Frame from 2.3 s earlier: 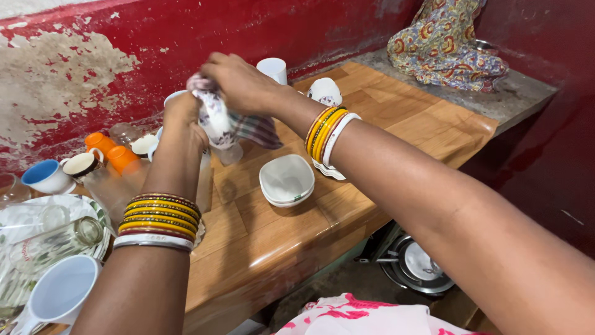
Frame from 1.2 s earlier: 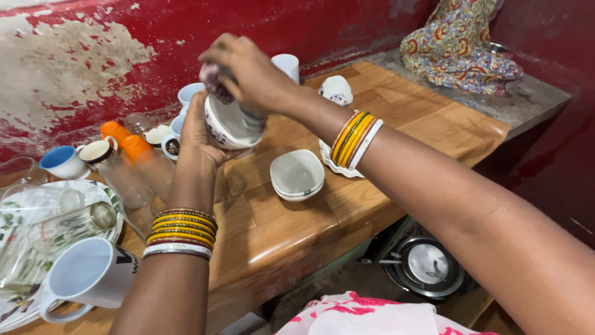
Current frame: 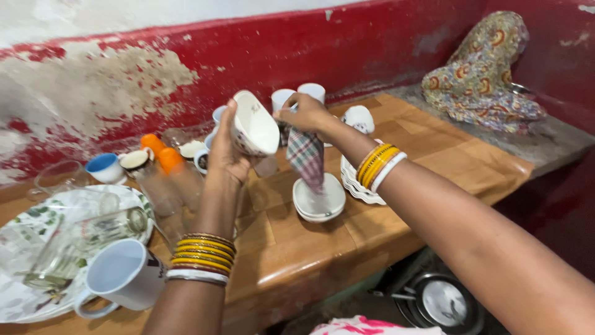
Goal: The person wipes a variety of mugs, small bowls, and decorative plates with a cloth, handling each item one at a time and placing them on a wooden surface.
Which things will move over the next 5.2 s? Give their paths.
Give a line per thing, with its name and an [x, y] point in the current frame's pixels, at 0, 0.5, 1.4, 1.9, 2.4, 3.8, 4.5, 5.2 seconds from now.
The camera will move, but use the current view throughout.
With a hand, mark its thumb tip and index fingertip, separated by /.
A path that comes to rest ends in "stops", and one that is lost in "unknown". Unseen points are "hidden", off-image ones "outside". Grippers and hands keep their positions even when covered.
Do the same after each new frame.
small white bowl with purple flowers: [253, 125] [252, 137] [249, 128] [247, 140] [244, 141] [245, 129] [248, 141] [245, 145]
checked cloth: [305, 155] [298, 141] [261, 166] [290, 151] [256, 96] [293, 156] [279, 152] [240, 98]
left hand: [231, 104]/[244, 109] [227, 113]/[246, 118] [229, 114]/[243, 117] [217, 111]/[239, 111] [209, 133]/[226, 123] [213, 115]/[226, 109] [220, 108]/[248, 112] [224, 114]/[243, 115]
right hand: [275, 114]/[282, 110] [283, 133]/[271, 131] [237, 163]/[238, 121] [268, 128]/[254, 117] [267, 120]/[255, 106] [279, 105]/[268, 115] [259, 131]/[248, 111] [254, 129]/[232, 98]

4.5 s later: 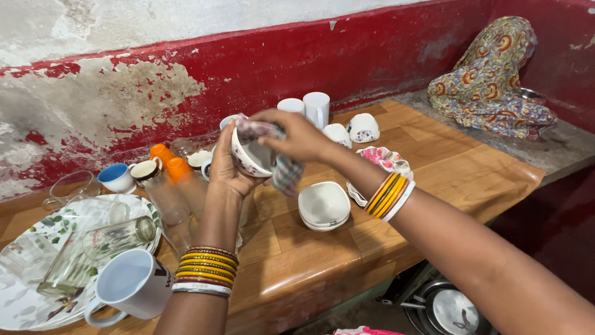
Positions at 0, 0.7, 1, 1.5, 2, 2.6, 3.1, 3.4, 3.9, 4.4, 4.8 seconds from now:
small white bowl with purple flowers: [252, 152] [249, 156] [246, 142] [220, 141] [222, 150] [227, 143] [233, 143] [208, 139] [221, 127] [260, 114] [310, 119]
checked cloth: [282, 163] [244, 112] [277, 171] [246, 157] [269, 169] [254, 169] [267, 190] [285, 202] [270, 204] stops
left hand: [225, 121]/[252, 124] [229, 126]/[248, 126] [223, 119]/[235, 121] [193, 125]/[222, 122] [193, 127]/[222, 126] [205, 118]/[224, 124] [222, 119]/[230, 125] [189, 110]/[197, 116] [191, 105]/[221, 107] [228, 112]/[250, 111] [292, 111]/[297, 117]
right hand: [263, 142]/[252, 122] [258, 140]/[236, 111] [272, 147]/[271, 141] [271, 165]/[240, 160] [269, 158]/[246, 149] [253, 158]/[240, 153] [258, 163]/[241, 162] [265, 173]/[258, 168] [249, 123]/[252, 126] [276, 110]/[270, 114] [326, 109]/[320, 112]

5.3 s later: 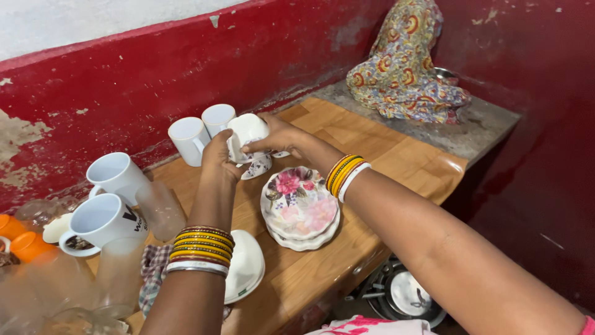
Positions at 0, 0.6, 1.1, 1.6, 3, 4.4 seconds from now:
small white bowl with purple flowers: [247, 136] [259, 130] [261, 131] [261, 131] [259, 138] [259, 138]
checked cloth: [153, 274] [153, 274] [153, 274] [153, 274] [153, 274] [170, 303]
white mug with black lettering: [107, 226] [107, 226] [107, 226] [107, 226] [109, 219] [96, 211]
left hand: [229, 130]/[231, 133] [232, 128]/[250, 136] [241, 133]/[245, 142] [217, 137]/[226, 146] [65, 224]/[88, 227] [120, 204]/[93, 186]
right hand: [244, 151]/[247, 121] [259, 150]/[263, 118] [263, 150]/[267, 119] [247, 143]/[261, 102] [118, 225]/[126, 213] [210, 311]/[225, 294]

